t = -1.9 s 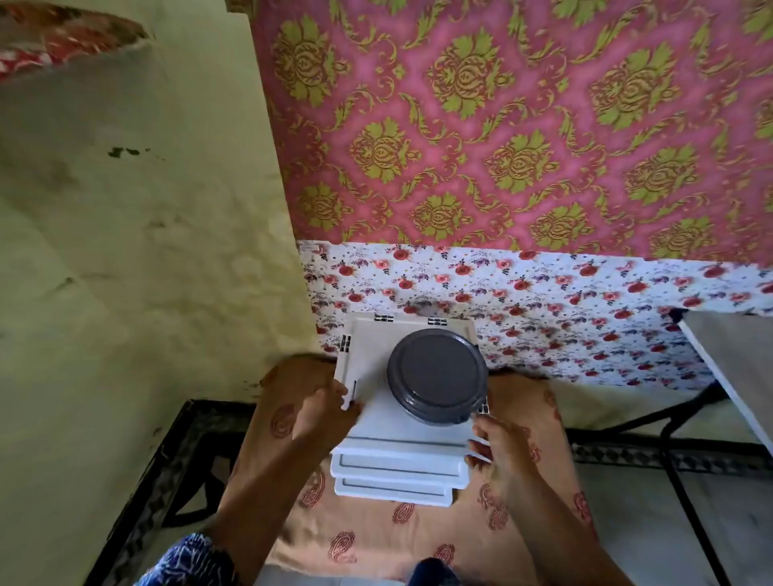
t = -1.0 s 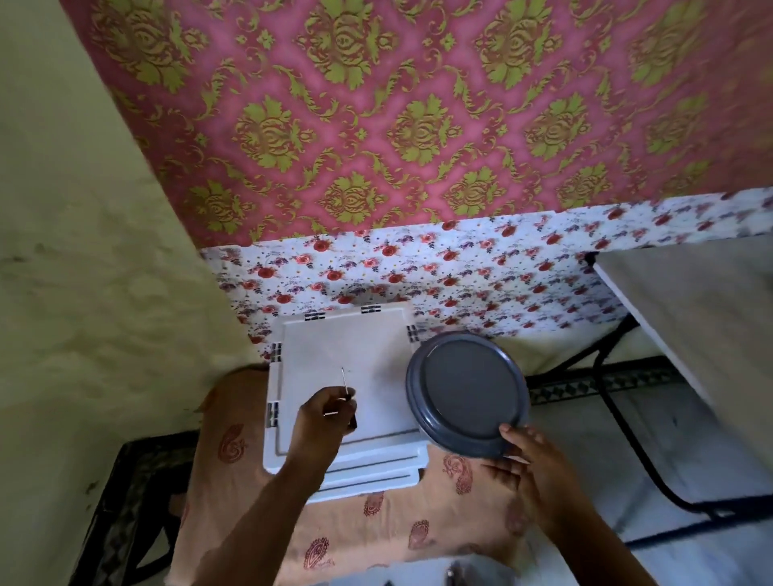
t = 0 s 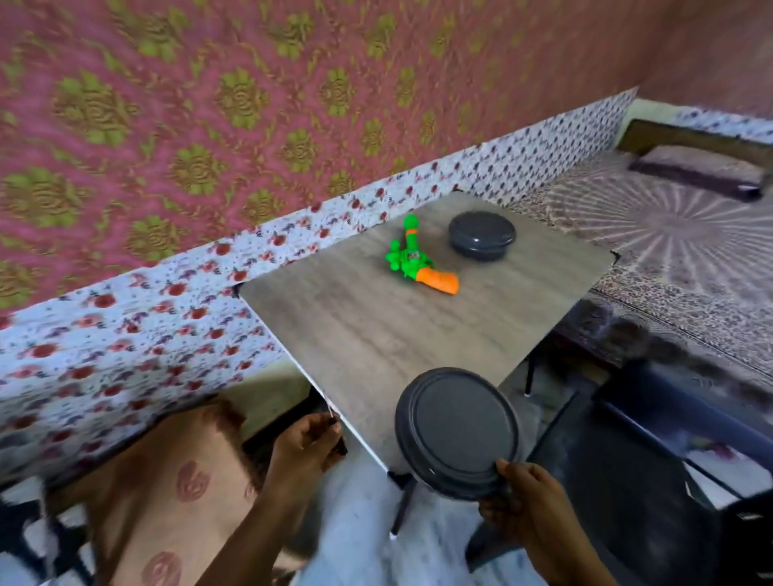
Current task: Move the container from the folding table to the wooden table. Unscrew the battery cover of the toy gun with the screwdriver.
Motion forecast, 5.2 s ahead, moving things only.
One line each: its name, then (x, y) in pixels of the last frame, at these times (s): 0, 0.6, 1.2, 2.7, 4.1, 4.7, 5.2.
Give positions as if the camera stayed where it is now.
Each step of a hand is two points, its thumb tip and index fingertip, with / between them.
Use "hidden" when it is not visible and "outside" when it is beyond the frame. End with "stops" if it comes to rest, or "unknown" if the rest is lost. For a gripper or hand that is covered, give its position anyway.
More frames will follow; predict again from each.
round dark grey lidded container: (458, 431) (470, 319) (495, 272) (537, 251) stops
small black-handled screwdriver: (335, 425) (388, 322) (412, 285) (473, 240) (444, 255) (453, 260) (460, 245)
round dark grey lidded container: (482, 234) (482, 234) (482, 234) (469, 219) stops
left hand: (339, 428)/(344, 423) (390, 322)/(392, 318) (415, 285)/(415, 281) (478, 238)/(461, 234) (442, 257)/(444, 251) (455, 260)/(455, 257) (448, 263)/(417, 259)
right hand: (492, 467)/(506, 479) (496, 337)/(501, 345) (519, 282)/(521, 285) (494, 230)/(485, 218) (460, 252)/(452, 253) (457, 248)/(456, 267) (461, 244)/(467, 248)

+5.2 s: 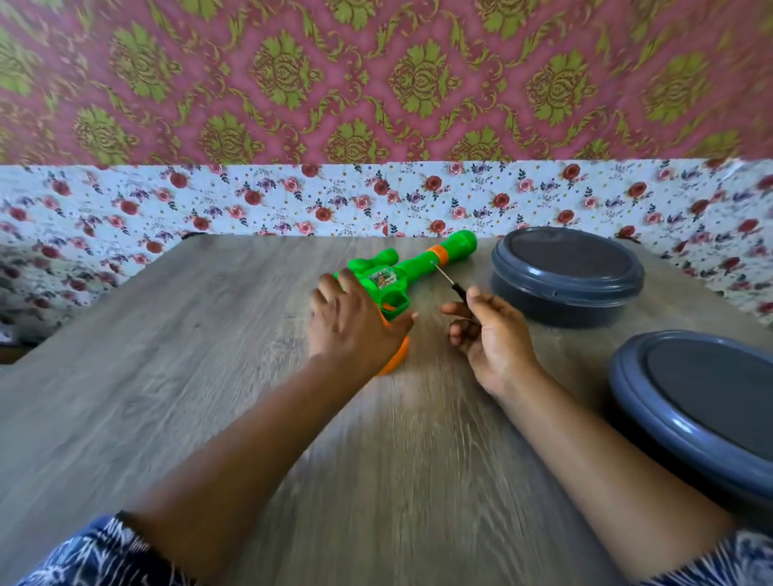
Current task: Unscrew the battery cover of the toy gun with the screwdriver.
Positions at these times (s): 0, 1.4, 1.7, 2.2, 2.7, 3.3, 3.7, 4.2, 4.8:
small black-handled screwdriver: (457, 288) (383, 317) (388, 317) (395, 321) (403, 322) (391, 327) (393, 330) stops
green and orange toy gun: (384, 283) (356, 271) (357, 268) (372, 266) (370, 267) (368, 265) (378, 265) stops
left hand: (410, 312)/(349, 274) (326, 275)/(351, 280) (329, 275)/(352, 277) (351, 274)/(367, 282) (351, 275)/(366, 285) (343, 274)/(364, 284) (350, 283)/(372, 284) (347, 287)/(374, 292) (345, 285)/(370, 293)
right hand: (466, 288)/(466, 298) (392, 314)/(382, 308) (394, 314)/(384, 314) (395, 314)/(388, 321) (410, 308)/(402, 325) (398, 322)/(411, 344) (396, 319)/(420, 346) (389, 324)/(405, 336) (401, 315)/(418, 330)

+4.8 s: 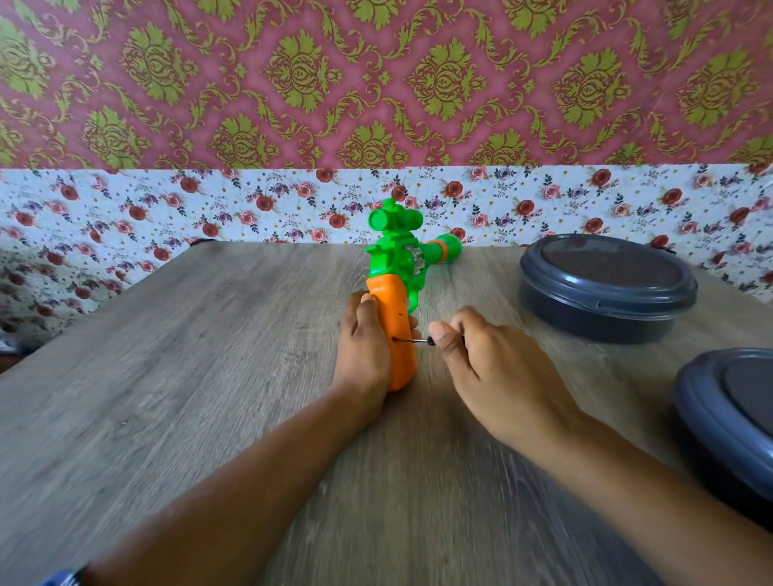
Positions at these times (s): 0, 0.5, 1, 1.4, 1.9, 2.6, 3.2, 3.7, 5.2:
green and orange toy gun: (395, 274) (399, 275) (399, 276) (400, 275) (404, 273) (403, 273) (398, 273) (409, 272) (412, 276)
left hand: (366, 291)/(394, 300) (370, 290)/(400, 299) (368, 289)/(399, 301) (369, 288)/(399, 300) (374, 288)/(401, 299) (376, 289)/(399, 296) (370, 291)/(400, 299) (378, 288)/(402, 294) (382, 288)/(406, 300)
right hand: (436, 325)/(450, 342) (424, 338)/(432, 344) (428, 334)/(441, 358) (428, 327)/(446, 352) (429, 337)/(441, 343) (431, 327)/(446, 340) (421, 334)/(430, 342) (421, 337)/(443, 336) (432, 321)/(456, 352)

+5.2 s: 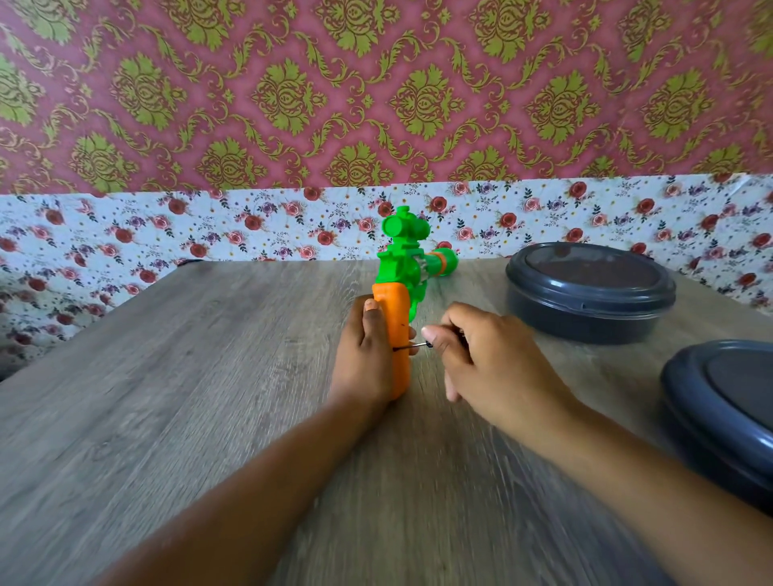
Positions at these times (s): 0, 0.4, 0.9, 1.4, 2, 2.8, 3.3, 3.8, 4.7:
right hand: (421, 323)/(446, 352) (415, 329)/(428, 344) (418, 346)/(430, 352) (420, 340)/(437, 374) (422, 319)/(441, 350) (423, 338)/(432, 344) (418, 332)/(435, 360) (428, 314)/(441, 353) (423, 323)/(435, 360)

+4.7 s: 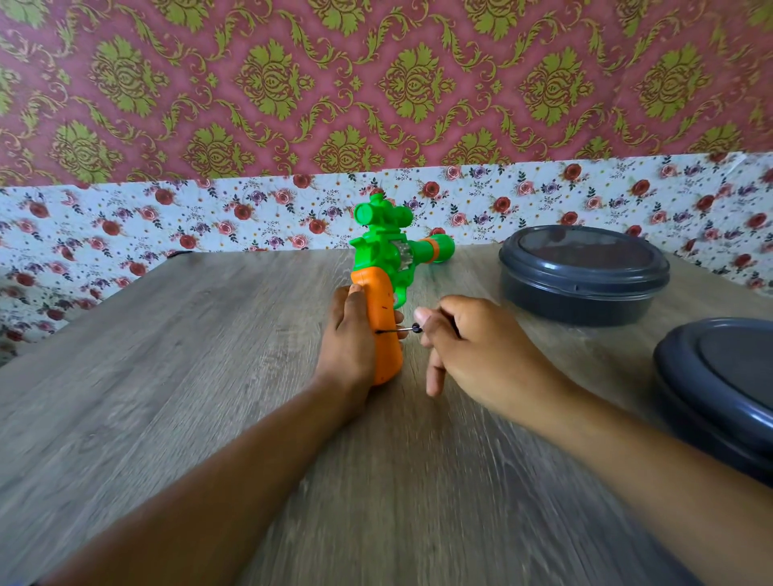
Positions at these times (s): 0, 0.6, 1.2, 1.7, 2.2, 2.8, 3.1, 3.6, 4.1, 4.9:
right hand: (412, 307)/(425, 345) (416, 308)/(433, 352) (407, 307)/(432, 348) (393, 317)/(408, 324) (406, 320)/(413, 322) (415, 321)/(420, 325) (409, 318)/(427, 331) (415, 332)/(406, 330) (404, 331)/(429, 349) (402, 329)/(430, 342)

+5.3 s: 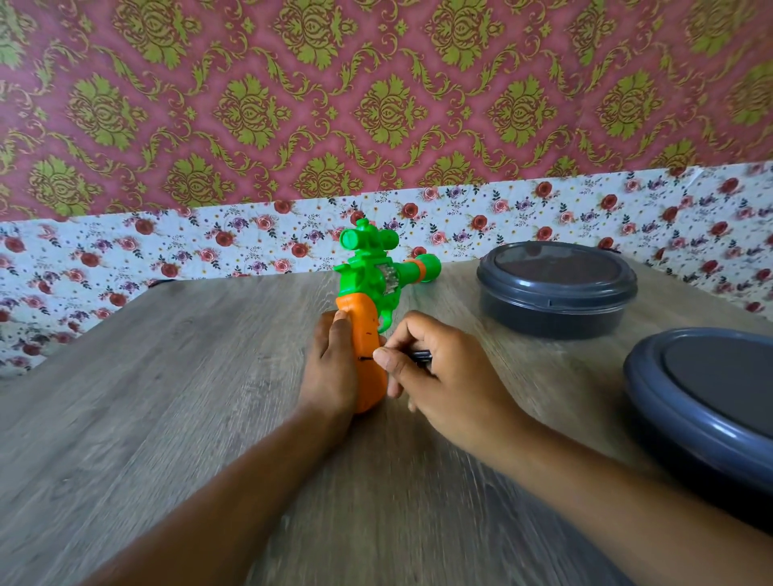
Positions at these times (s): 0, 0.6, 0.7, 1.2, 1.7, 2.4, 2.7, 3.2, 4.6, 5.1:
small black-handled screwdriver: (408, 356) (403, 355) (400, 354) (390, 358) (398, 347) (394, 348) (395, 351) (396, 359) (397, 353) (396, 348)
right hand: (371, 348)/(387, 360) (377, 351)/(402, 358) (378, 352)/(403, 356) (383, 345)/(407, 366) (382, 337)/(395, 352) (385, 330)/(399, 344) (389, 337)/(403, 353) (390, 337)/(406, 380) (392, 323)/(414, 359) (388, 332)/(401, 349)

